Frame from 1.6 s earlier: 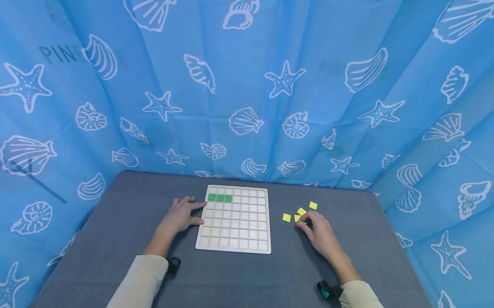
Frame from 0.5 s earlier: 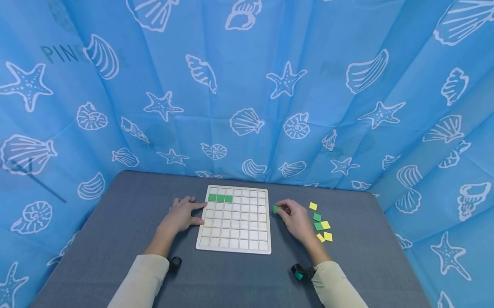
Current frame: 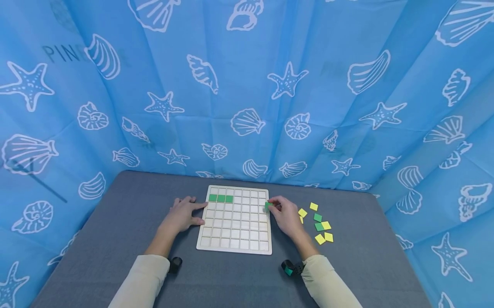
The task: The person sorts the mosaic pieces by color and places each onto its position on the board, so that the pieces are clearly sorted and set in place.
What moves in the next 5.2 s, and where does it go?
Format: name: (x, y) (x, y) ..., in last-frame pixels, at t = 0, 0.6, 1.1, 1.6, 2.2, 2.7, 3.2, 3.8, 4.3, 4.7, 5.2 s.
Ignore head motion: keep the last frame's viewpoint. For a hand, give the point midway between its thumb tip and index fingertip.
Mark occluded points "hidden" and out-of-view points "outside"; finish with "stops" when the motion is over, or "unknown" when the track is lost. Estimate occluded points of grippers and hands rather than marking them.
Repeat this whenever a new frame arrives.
green square tile: (267, 206) (256, 204) (247, 201) (240, 199) stops
right hand: (273, 204) (261, 202) (252, 198) (244, 197) (242, 198) (242, 203) (243, 206) (248, 204) (255, 209) (262, 209) (275, 207)

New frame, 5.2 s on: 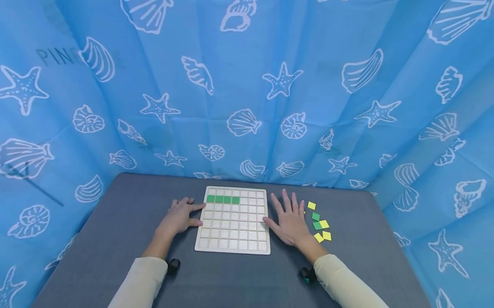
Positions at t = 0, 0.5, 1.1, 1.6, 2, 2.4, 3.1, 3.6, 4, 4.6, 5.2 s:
green square tile: (316, 216) (316, 216) (316, 216) (316, 216) (316, 216) (315, 216) (314, 211) (302, 206) (289, 204) (272, 204) (257, 202)
right hand: (273, 207) (290, 206) (307, 208) (317, 212) (320, 216) (321, 215) (319, 212) (308, 205) (295, 204) (278, 201) (264, 199)

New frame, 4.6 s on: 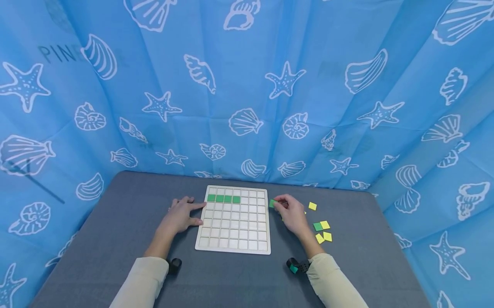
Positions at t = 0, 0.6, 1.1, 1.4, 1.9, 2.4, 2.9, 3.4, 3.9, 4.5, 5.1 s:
green square tile: (272, 204) (258, 201) (249, 200) (246, 199) stops
right hand: (279, 201) (265, 199) (256, 198) (252, 197) (250, 198) (249, 201) (250, 204) (256, 199) (261, 201) (273, 205) (290, 207)

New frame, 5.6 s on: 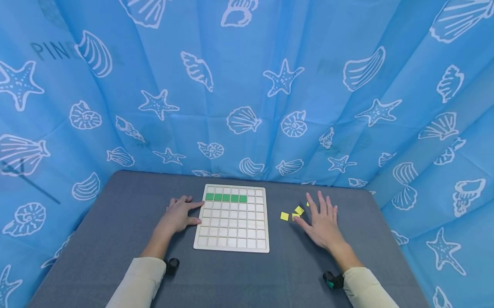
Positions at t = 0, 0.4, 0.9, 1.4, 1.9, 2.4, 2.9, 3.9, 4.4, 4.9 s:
green square tile: (316, 224) (316, 224) (316, 224) (316, 223) (309, 218) (297, 210) (283, 203) (259, 199) (252, 198) (250, 199)
right hand: (306, 206) (315, 211) (318, 219) (319, 223) (313, 219) (302, 210) (287, 204) (263, 198) (257, 197) (255, 197)

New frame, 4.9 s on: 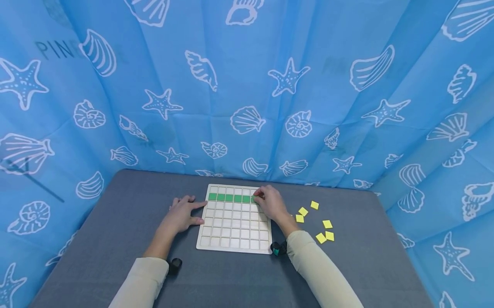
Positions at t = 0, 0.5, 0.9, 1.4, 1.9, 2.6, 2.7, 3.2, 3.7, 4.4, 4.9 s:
right hand: (259, 198) (258, 201) (259, 198) (259, 197) (265, 201) (284, 207) (286, 207) (291, 213) (293, 218) (293, 220) (288, 215)

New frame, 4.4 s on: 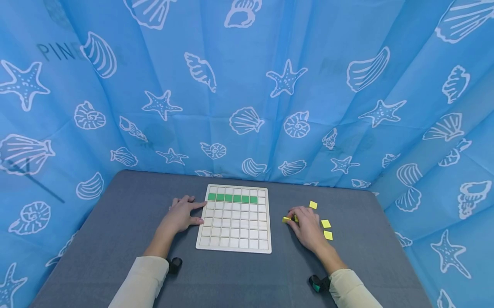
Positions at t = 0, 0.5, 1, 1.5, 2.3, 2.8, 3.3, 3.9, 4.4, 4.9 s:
yellow square tile: (286, 219) (282, 214) (273, 209) (262, 207) (238, 207) (225, 206) (214, 204) (209, 204) stops
right hand: (292, 220) (287, 215) (279, 209) (267, 205) (244, 206) (231, 205) (221, 203) (216, 202) (216, 206) (216, 212)

